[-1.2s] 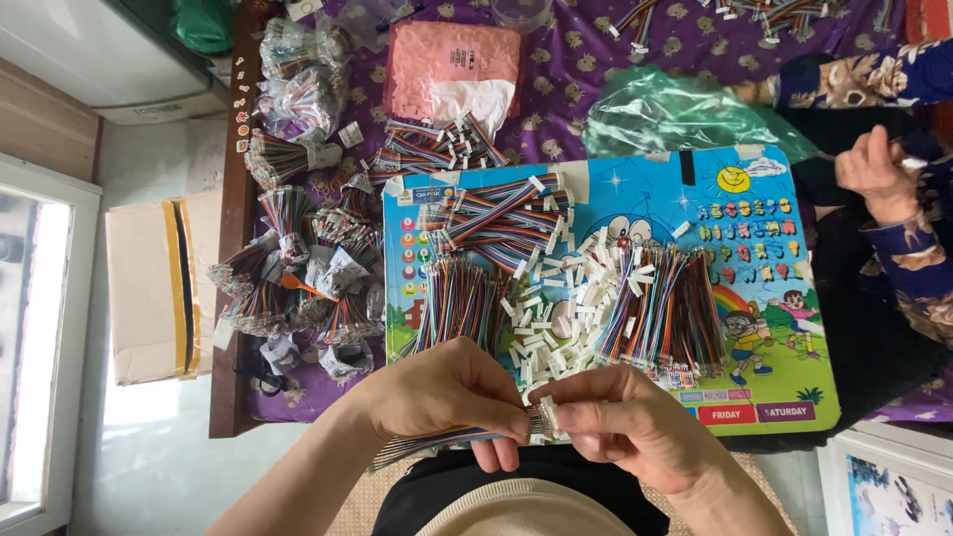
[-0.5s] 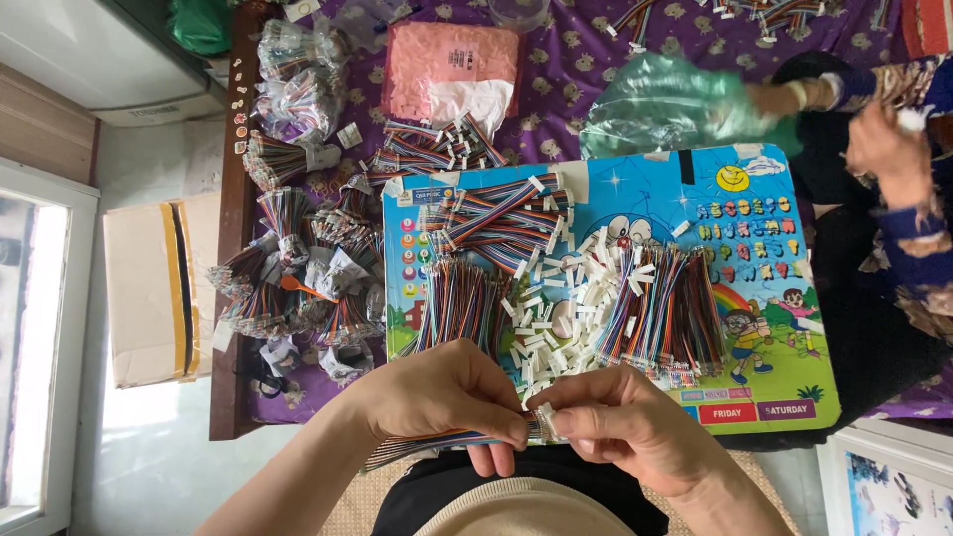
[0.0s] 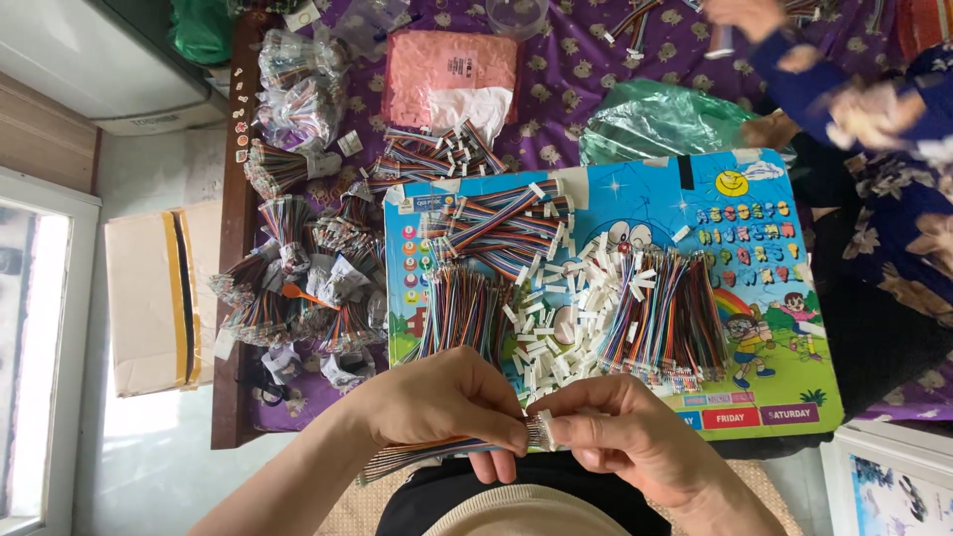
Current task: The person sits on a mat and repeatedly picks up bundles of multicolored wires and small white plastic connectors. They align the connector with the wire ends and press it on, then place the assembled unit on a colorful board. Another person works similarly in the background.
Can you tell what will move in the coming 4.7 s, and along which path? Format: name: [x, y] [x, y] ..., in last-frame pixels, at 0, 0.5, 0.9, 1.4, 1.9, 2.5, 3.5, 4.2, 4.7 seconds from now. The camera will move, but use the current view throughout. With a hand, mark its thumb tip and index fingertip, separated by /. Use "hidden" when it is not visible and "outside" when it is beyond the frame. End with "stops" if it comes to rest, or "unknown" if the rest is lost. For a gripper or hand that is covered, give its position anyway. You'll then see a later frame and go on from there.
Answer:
multicolored wire bundle with white connector: [462, 444] [459, 440] [461, 440] [460, 440] [469, 454] [474, 444] [486, 421] [518, 239] [518, 239]
left hand: [526, 442]/[523, 456] [527, 440]/[515, 451] [531, 426]/[519, 445] [522, 428]/[513, 459] [519, 427]/[507, 444] [520, 430]/[510, 464] [531, 414]/[512, 434] [486, 316]/[478, 304] [481, 375]/[473, 387]
right hand: [555, 429]/[533, 417] [544, 422]/[533, 409] [534, 418]/[538, 418] [538, 422]/[539, 421] [551, 437]/[538, 423] [534, 422]/[539, 420] [540, 406]/[538, 404] [631, 354]/[617, 359] [524, 391]/[506, 395]

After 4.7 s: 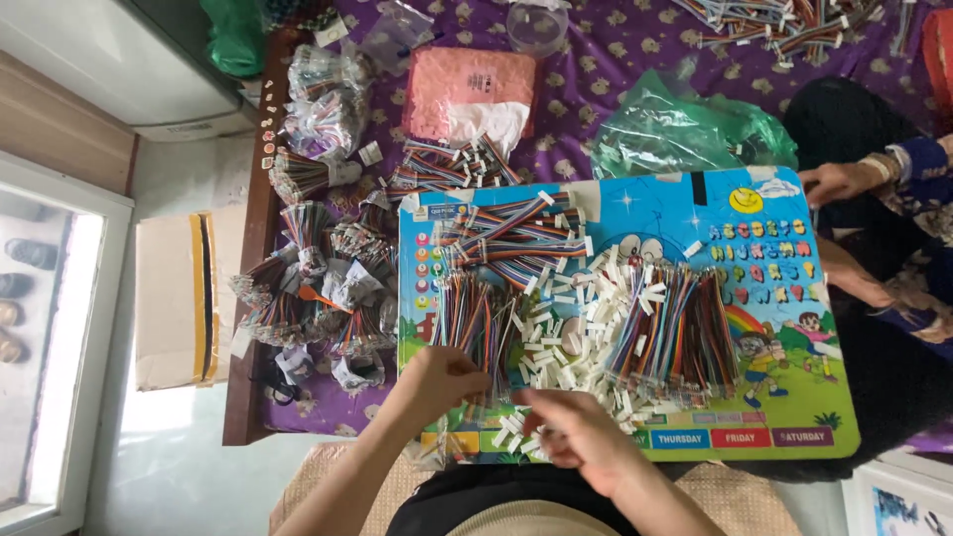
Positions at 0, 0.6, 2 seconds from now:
multicolored wire bundle: [481, 365] [507, 380] [513, 444]
left hand: [488, 381]/[479, 392] [524, 381]/[522, 405] [553, 396]/[551, 418]
right hand: [529, 398]/[512, 402] [520, 440]/[525, 450] [570, 371]/[567, 405]

